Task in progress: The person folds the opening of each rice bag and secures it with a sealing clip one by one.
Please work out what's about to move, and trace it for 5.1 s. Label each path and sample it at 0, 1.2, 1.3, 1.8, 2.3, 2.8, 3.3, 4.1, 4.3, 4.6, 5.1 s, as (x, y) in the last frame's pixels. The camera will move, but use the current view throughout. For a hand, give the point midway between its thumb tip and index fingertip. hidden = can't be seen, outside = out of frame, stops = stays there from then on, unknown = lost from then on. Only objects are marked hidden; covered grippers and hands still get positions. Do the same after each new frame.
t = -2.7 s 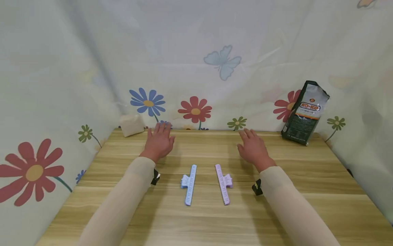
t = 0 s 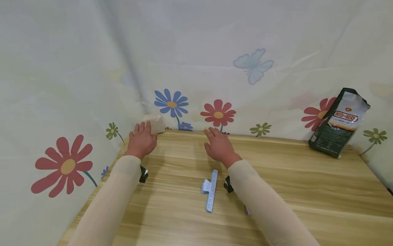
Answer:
small clear bag of rice: (155, 124) (155, 124) (155, 124) (155, 124) (155, 124) (155, 124) (156, 125) (178, 140) (183, 141) (191, 141) (209, 144)
right hand: (201, 136) (185, 132) (184, 132) (178, 130) (175, 129) (176, 127) (174, 128) (177, 127) (183, 128) (191, 128) (209, 131)

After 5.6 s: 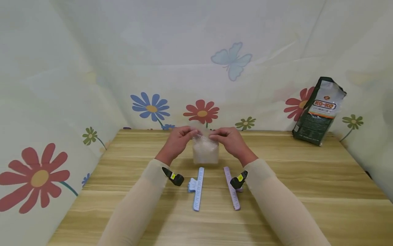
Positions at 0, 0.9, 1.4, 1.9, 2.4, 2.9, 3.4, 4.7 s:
small clear bag of rice: (206, 148) (214, 151) stops
left hand: (195, 132) (204, 135) (202, 132) (202, 136) (206, 135) (205, 138) stops
right hand: (205, 135) (213, 139) stops

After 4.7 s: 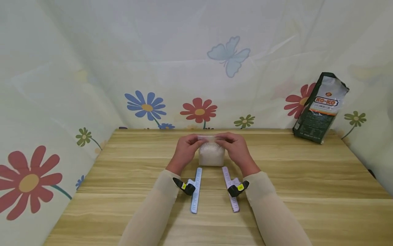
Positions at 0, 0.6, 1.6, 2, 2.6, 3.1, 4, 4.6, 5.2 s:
right hand: (211, 138) (209, 139) (209, 139) (211, 140) (217, 138) (222, 135) (230, 155) (235, 177) (233, 179)

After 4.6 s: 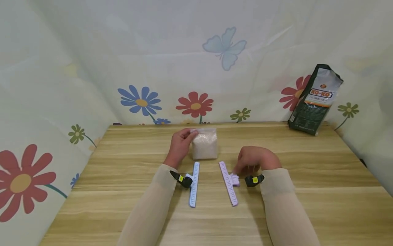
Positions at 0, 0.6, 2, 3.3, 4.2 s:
purple sealing clip: (229, 183) (230, 183) (235, 139) (231, 135) (221, 134)
right hand: (232, 171) (230, 173) (232, 136) (229, 133) (219, 134)

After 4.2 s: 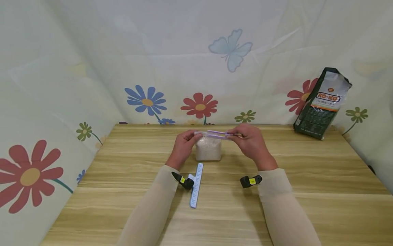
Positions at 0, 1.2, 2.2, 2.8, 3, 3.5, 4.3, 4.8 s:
purple sealing clip: (225, 135) (221, 134) (216, 133) (215, 134) (215, 134) (215, 134) (215, 131) (216, 132)
left hand: (199, 133) (199, 134) (199, 135) (199, 135) (200, 136) (200, 136) (203, 137) (203, 141)
right hand: (223, 135) (218, 133) (213, 133) (210, 133) (210, 133) (209, 133) (209, 128) (231, 118)

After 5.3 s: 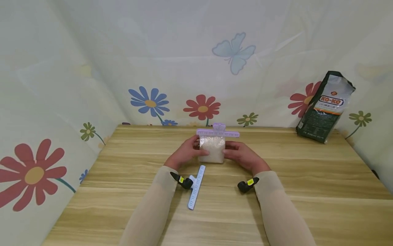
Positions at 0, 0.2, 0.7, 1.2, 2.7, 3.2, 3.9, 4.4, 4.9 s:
small clear bag of rice: (212, 149) (210, 147) (205, 146) (203, 148) (190, 148) (191, 149) (193, 152) stops
purple sealing clip: (218, 133) (216, 129) (209, 129) (207, 134) (198, 135) (198, 135) stops
left hand: (204, 142) (202, 141) (197, 140) (192, 140) (179, 141) (177, 138) (192, 129) (222, 129) (243, 129)
right hand: (216, 147) (214, 144) (208, 143) (208, 146) (198, 152) (200, 150) (212, 136) (234, 129) (258, 126)

